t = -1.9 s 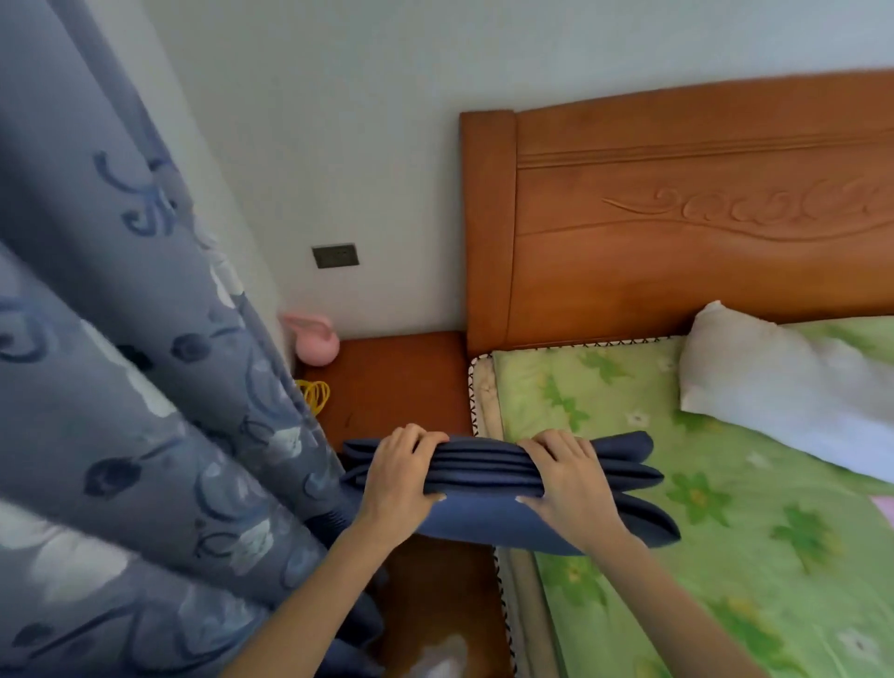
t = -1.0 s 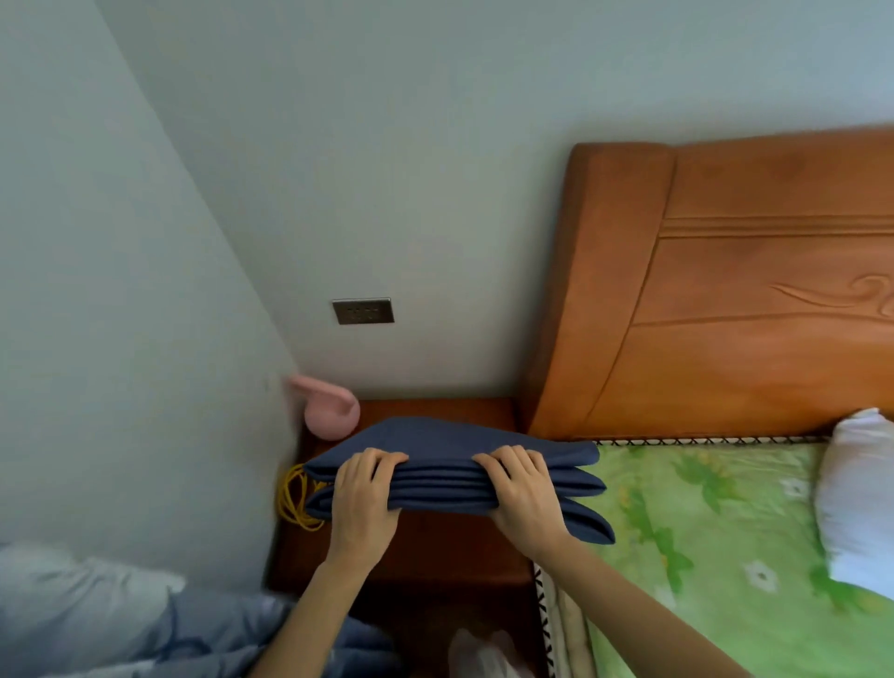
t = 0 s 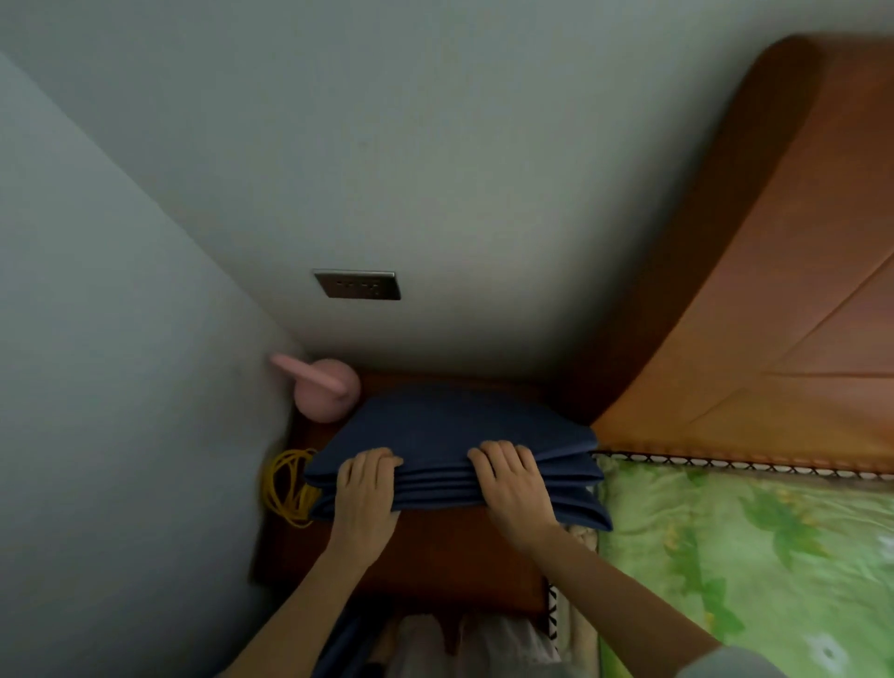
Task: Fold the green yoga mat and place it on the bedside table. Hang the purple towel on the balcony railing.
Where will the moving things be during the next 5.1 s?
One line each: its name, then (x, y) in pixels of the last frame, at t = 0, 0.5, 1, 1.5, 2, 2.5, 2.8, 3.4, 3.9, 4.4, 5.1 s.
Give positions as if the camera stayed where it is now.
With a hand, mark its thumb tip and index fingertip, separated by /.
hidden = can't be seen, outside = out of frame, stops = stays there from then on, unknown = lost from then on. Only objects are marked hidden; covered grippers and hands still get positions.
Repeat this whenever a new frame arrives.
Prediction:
folded blue and green yoga mat: (454, 445) (449, 494) (435, 483) (438, 491) (430, 516) (435, 521) (444, 519) (445, 510) (443, 500) (443, 504) (445, 572)
left hand: (399, 510)/(401, 466) (397, 652)/(397, 545) (361, 638)/(386, 534) (357, 642)/(382, 578) (377, 595)/(384, 557) (424, 601)/(433, 550) (487, 614)/(503, 555) (477, 603)/(485, 570) (472, 587)/(489, 546) (456, 612)/(489, 576) (472, 588)/(497, 572)
right hand: (488, 497)/(476, 455) (481, 615)/(463, 543) (452, 624)/(443, 549) (471, 666)/(451, 588) (471, 616)/(472, 576) (520, 631)/(554, 591) (516, 610)/(543, 594) (502, 590)/(523, 586) (512, 567)/(538, 563) (524, 586)/(545, 570) (586, 637)/(585, 619)

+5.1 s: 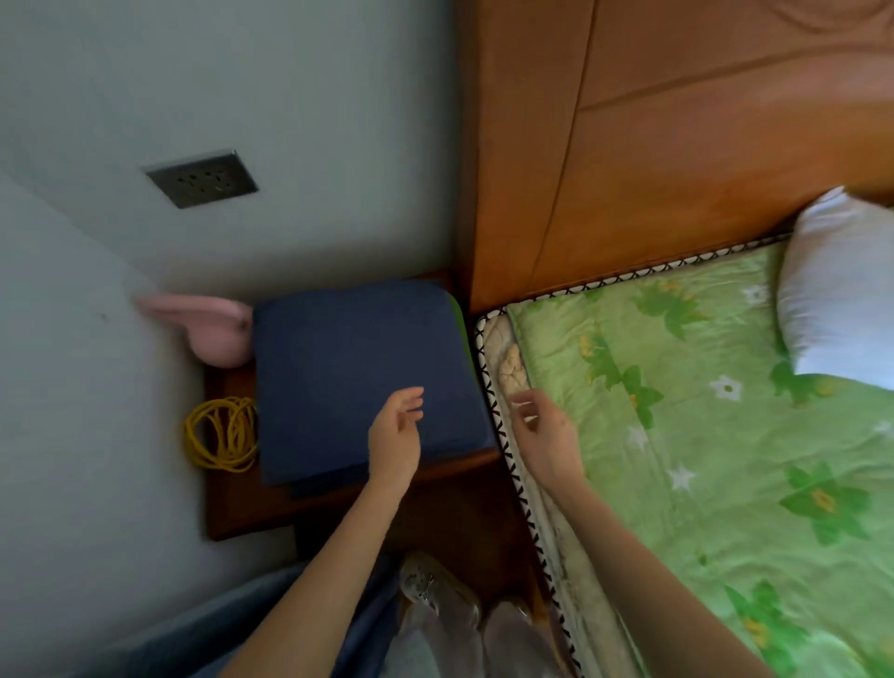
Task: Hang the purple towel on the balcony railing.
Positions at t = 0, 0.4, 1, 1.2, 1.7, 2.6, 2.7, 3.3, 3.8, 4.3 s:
left hand: (404, 413)/(424, 390) (444, 385)/(484, 366) unknown
right hand: (517, 411)/(514, 401) (769, 473)/(756, 458) unknown

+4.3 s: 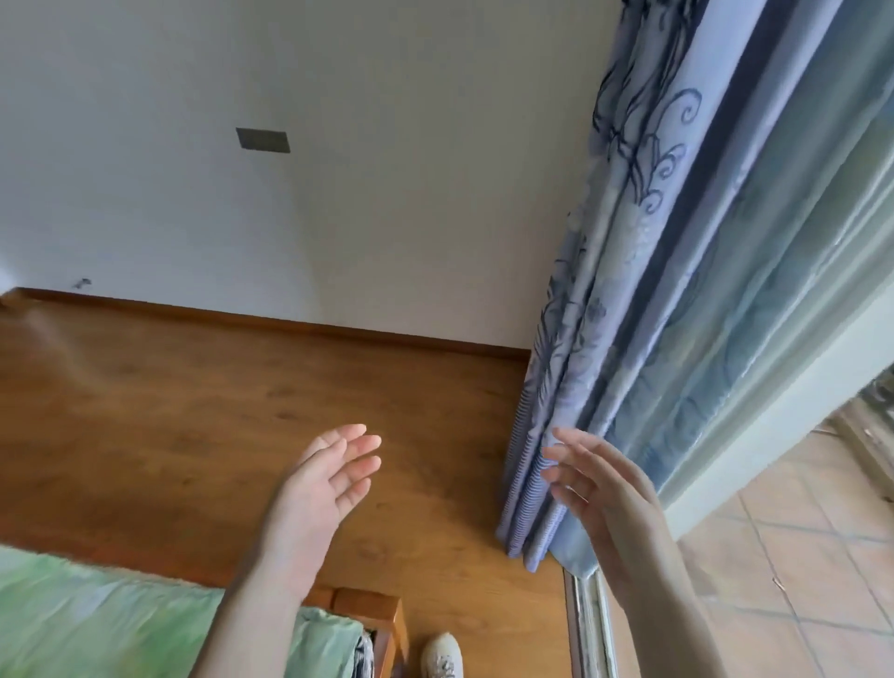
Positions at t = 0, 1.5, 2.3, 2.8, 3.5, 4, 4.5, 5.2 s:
left hand: (341, 438)/(370, 427) (243, 246)/(246, 237) (48, 204)/(55, 195) outside outside outside outside outside
right hand: (567, 446)/(547, 434) (300, 199)/(291, 201) (139, 174)/(129, 173) (62, 138)/(52, 138) outside outside outside outside

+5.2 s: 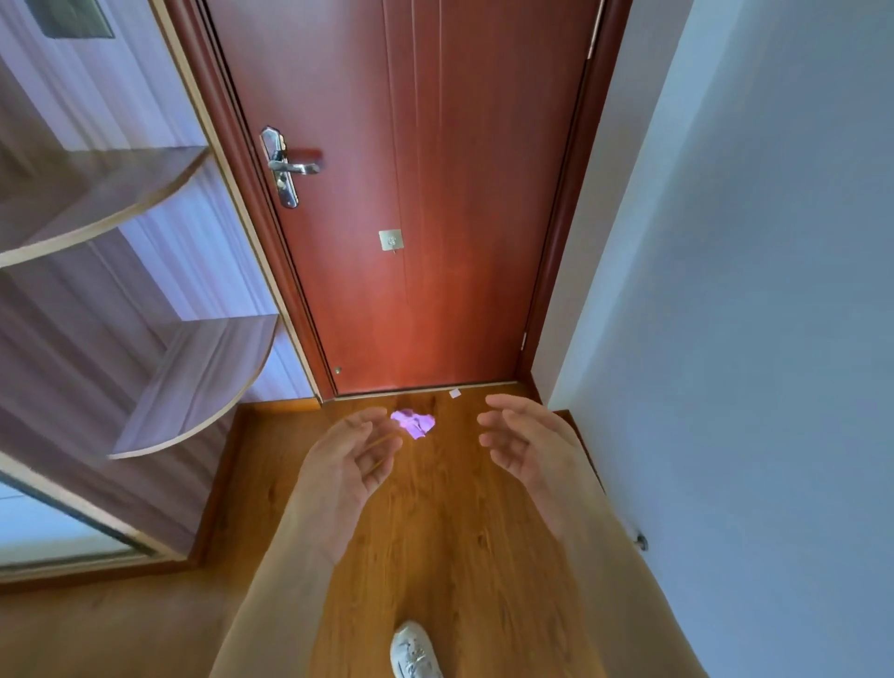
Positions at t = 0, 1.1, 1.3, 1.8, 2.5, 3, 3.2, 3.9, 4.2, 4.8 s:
purple towel: (413, 422) (413, 422) (413, 422) (413, 422) (413, 422) (413, 422) (414, 418) (417, 380) (404, 335) (374, 253)
left hand: (369, 423)/(389, 412) (385, 215)/(394, 205) (386, 242)/(395, 233) (402, 280)/(409, 275) (398, 387)/(399, 385) (411, 419)/(409, 415) (415, 419)/(412, 414) (403, 378)/(402, 373) (380, 349)/(383, 344) (298, 252)/(301, 246)
right hand: (504, 412)/(483, 405) (467, 216)/(457, 209) (462, 233)/(452, 227) (446, 272)/(439, 266) (440, 380)/(440, 381) (431, 420)/(440, 419) (429, 419)/(435, 420) (417, 370)/(414, 370) (410, 331)/(407, 329) (362, 228)/(359, 232)

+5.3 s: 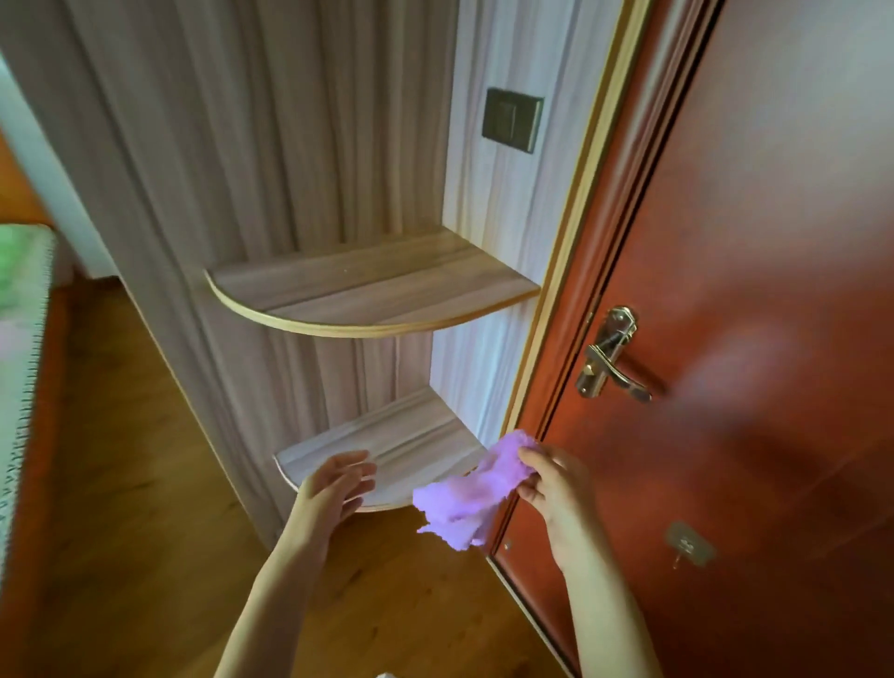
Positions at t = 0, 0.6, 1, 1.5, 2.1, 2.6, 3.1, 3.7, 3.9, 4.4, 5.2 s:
purple towel: (472, 496) outside hidden hidden hidden hidden hidden hidden hidden hidden hidden
left hand: (356, 470)/(371, 457) outside unknown
right hand: (518, 452)/(515, 453) (181, 603)/(162, 618) unknown

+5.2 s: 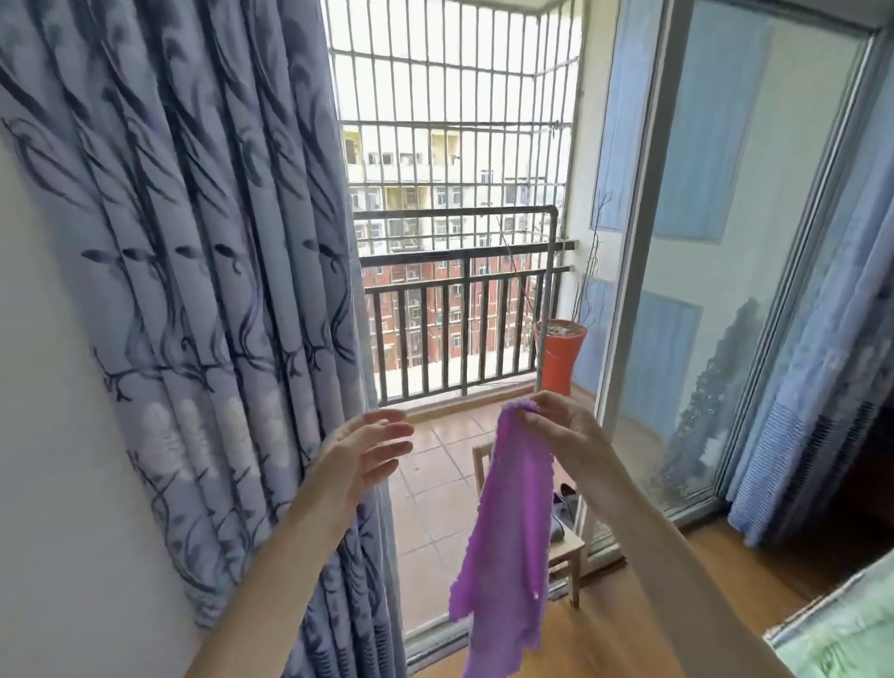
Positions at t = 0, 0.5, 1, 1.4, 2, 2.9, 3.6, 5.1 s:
purple towel: (508, 542) (516, 403) (473, 326) (458, 292) (439, 264) (407, 230) (406, 215) (393, 247)
left hand: (393, 427)/(410, 417) (424, 338)/(435, 331) (426, 282)/(432, 276) (446, 260)/(445, 260) (422, 253)/(421, 260) (387, 190)/(392, 194) (362, 181)/(365, 191) (357, 208)/(353, 210)
right hand: (516, 413)/(505, 416) (510, 327)/(506, 331) (469, 271)/(466, 274) (448, 247)/(445, 253) (436, 213)/(435, 221) (421, 202)/(426, 207) (421, 162)/(417, 164) (421, 211)/(417, 212)

